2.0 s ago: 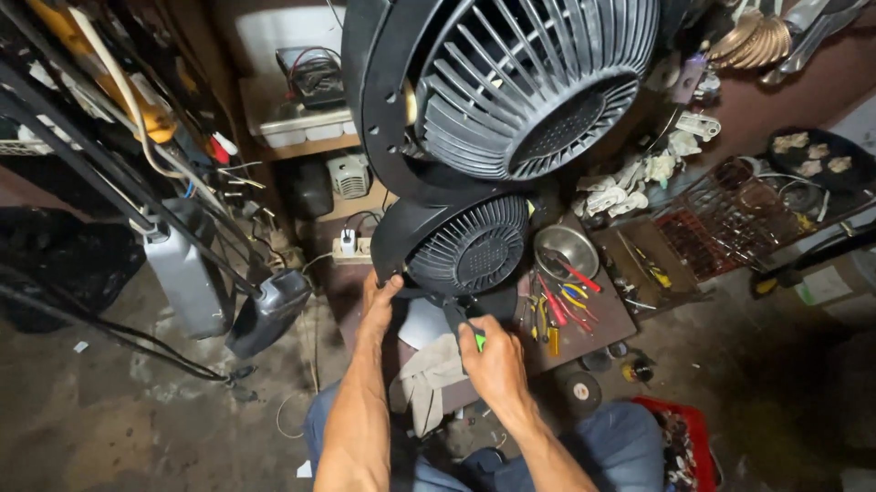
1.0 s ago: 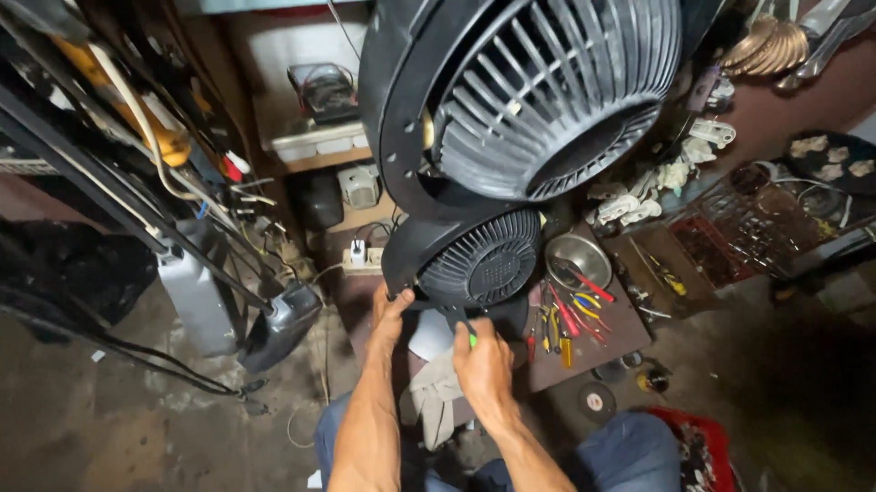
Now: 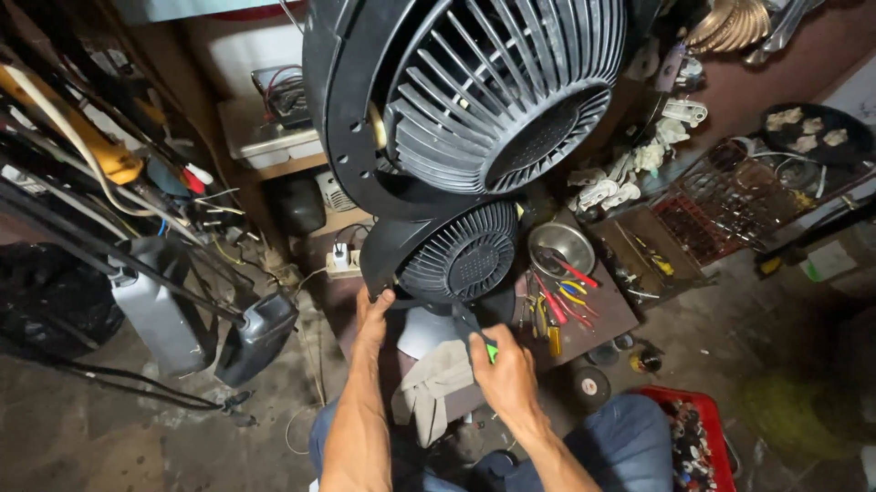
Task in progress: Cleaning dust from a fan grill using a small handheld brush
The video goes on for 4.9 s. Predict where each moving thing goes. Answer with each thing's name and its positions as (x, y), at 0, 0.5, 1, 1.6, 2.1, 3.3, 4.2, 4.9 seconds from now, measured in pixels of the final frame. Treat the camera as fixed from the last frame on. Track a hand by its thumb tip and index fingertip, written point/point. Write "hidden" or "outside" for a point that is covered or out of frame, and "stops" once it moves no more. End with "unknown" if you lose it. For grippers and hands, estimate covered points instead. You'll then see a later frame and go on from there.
green-handled brush wrapped in dark cloth: (479, 338) (494, 332) (471, 315) (476, 337) (461, 331) (465, 340) (449, 322) (460, 328)
right hand: (475, 342)/(484, 339) (489, 337)/(499, 333) (464, 318)/(471, 319) (475, 345)/(483, 346) (459, 337)/(462, 335) (461, 345)/(470, 341) (441, 322)/(450, 319) (455, 332)/(461, 328)

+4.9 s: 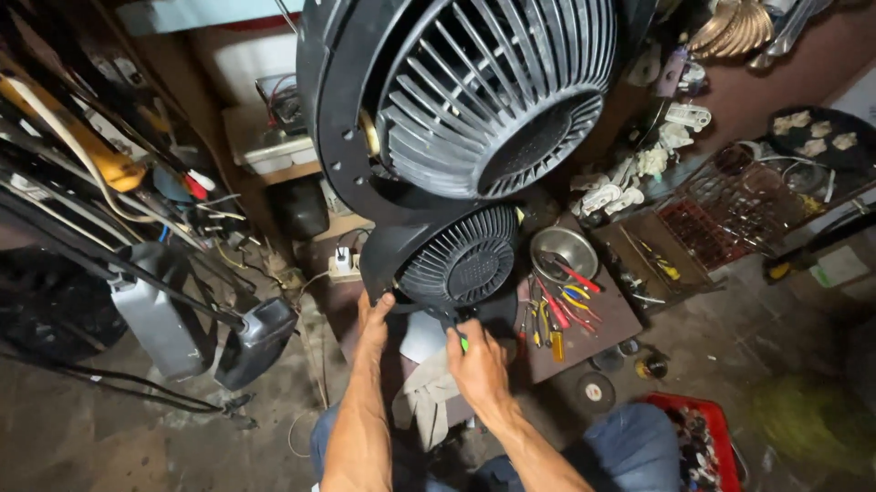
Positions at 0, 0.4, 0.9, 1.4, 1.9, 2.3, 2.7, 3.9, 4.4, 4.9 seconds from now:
black double-head fan: (452, 182) (449, 183) (451, 186) (446, 183) (440, 181) (443, 187) (443, 187) (410, 188) stops
green-handled brush wrapped in dark cloth: (457, 332) (455, 346) (460, 345) (447, 334) (491, 406) (496, 446) (506, 455) (523, 319) (515, 300) (518, 311)
left hand: (391, 297)/(390, 282) (390, 297)/(390, 286) (390, 300)/(390, 285) (388, 298)/(388, 288) (387, 295)/(380, 281) (464, 412)/(483, 401) (481, 403)/(487, 392) (402, 281)/(361, 245) (398, 274)/(368, 248) (396, 273)/(368, 251)
right hand: (452, 336)/(459, 332) (451, 350)/(459, 342) (453, 344)/(463, 339) (442, 336)/(449, 332) (495, 393)/(489, 392) (503, 440)/(492, 446) (517, 427)/(487, 437) (529, 309)/(527, 310) (516, 284)/(517, 284) (523, 300)/(520, 299)

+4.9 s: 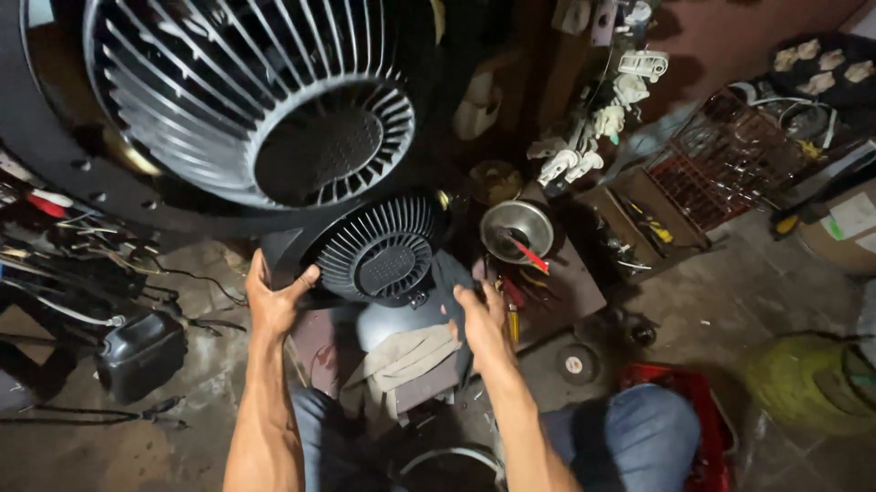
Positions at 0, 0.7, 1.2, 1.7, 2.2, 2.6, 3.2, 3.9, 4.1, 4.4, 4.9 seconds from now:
black double-head fan: (294, 184) (295, 184) (294, 182) (293, 183) (303, 180) (304, 181) (298, 180) (302, 173) (300, 180) (299, 183) (329, 179)
green-handled brush wrapped in dark cloth: (457, 298) (471, 290) (461, 302) (466, 287) (469, 297) (474, 291) (476, 290) (481, 284) (468, 257) (470, 273) (525, 230)
left hand: (325, 270)/(294, 249) (324, 268)/(293, 252) (326, 269)/(295, 256) (323, 269)/(292, 252) (326, 269)/(297, 254) (326, 269)/(296, 253) (326, 268)/(296, 252) (325, 265)/(296, 255) (324, 267)/(295, 258) (322, 269)/(291, 243) (304, 264)/(280, 229)
right hand: (460, 286)/(461, 285) (471, 275)/(470, 289) (470, 292)/(469, 300) (462, 262)/(458, 283) (472, 293)/(469, 309) (478, 281)/(478, 290) (482, 281)/(482, 288) (489, 274)/(486, 281) (467, 238)/(467, 245) (472, 264)/(472, 270) (524, 223)/(531, 230)

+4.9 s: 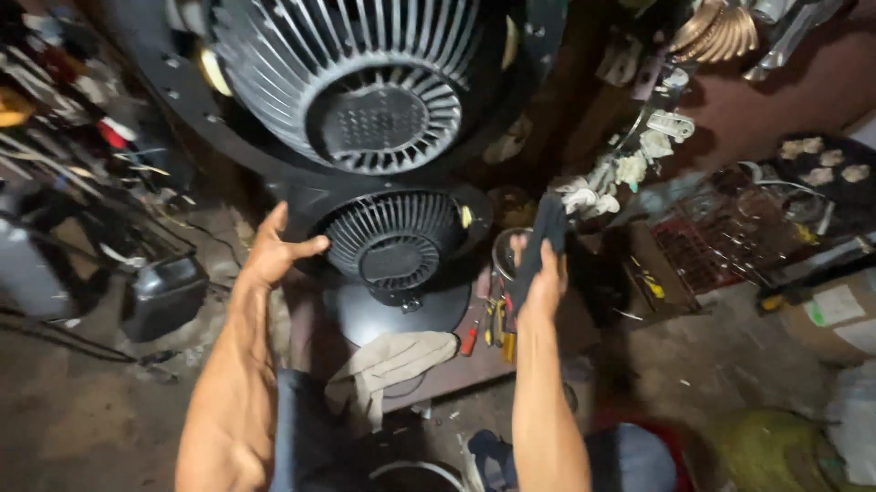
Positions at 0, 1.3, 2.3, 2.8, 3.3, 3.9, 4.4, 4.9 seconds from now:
black double-head fan: (376, 164) (402, 175) (406, 164) (433, 168) (408, 161) (408, 168) stops
green-handled brush wrapped in dark cloth: (541, 246) (518, 255) (467, 284) (512, 295) (509, 234) (511, 242) (457, 329) (435, 319)
left hand: (329, 242)/(312, 205) (340, 215)/(320, 187) (342, 276)/(365, 285) (360, 277)/(348, 274) (394, 236)/(376, 205) (388, 224)/(383, 200) (374, 234)/(366, 201) (372, 231)/(364, 197)
right hand: (541, 240)/(546, 248) (525, 251)/(528, 254) (470, 271)/(468, 271) (516, 298)/(520, 295) (500, 164)/(511, 154) (522, 192)/(529, 194) (460, 348)/(458, 325) (426, 346)/(433, 309)

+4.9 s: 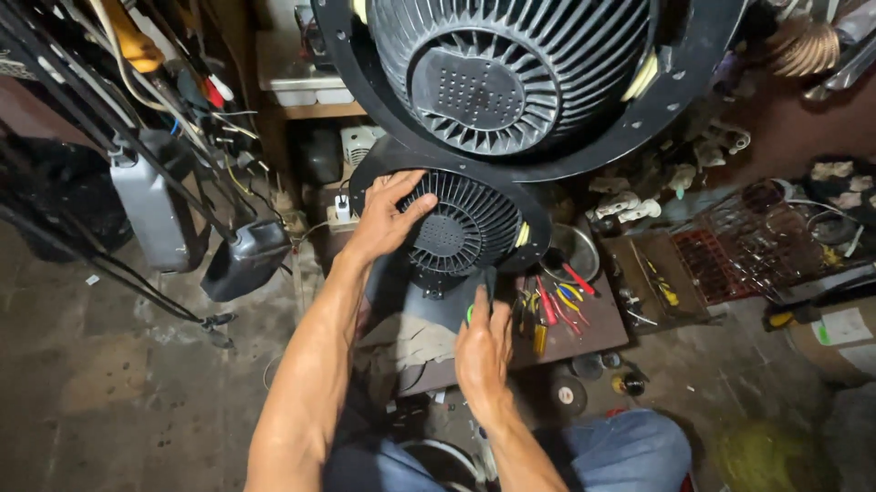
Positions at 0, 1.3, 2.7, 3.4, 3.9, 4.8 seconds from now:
green-handled brush wrapped in dark cloth: (479, 298) (482, 308) (494, 318) (473, 298) (481, 293) (482, 314)
right hand: (468, 323)/(479, 287) (475, 337)/(485, 300) (489, 343)/(494, 308) (463, 329)/(479, 291) (474, 310)/(487, 275) (469, 304)/(477, 289)

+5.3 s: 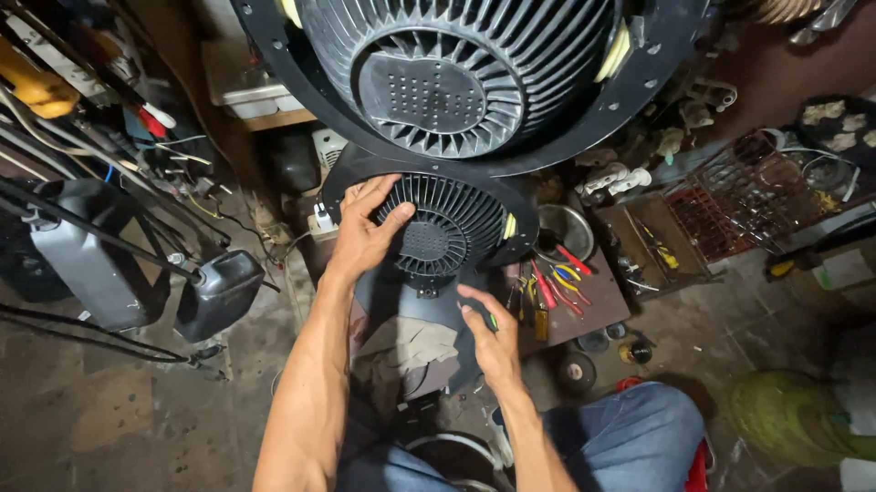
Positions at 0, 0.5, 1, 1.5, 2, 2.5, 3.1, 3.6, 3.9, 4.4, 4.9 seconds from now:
black double-head fan: (441, 150) (435, 154) (418, 153) (410, 153) (445, 151) (447, 144) (434, 141) stops
green-handled brush wrapped in dark cloth: (478, 317) (574, 317) (564, 234) (562, 239) (584, 323) (492, 318) (476, 313) (490, 309) (493, 309) (488, 288) (476, 300)
right hand: (463, 310)/(456, 289) (556, 308)/(561, 302) (566, 236)/(568, 234) (565, 246)/(567, 242) (571, 307)/(569, 290) (482, 324)/(489, 301) (466, 321)/(475, 302) (481, 314)/(489, 296) (486, 312)/(488, 297) (475, 288)/(480, 273) (464, 302)/(473, 283)

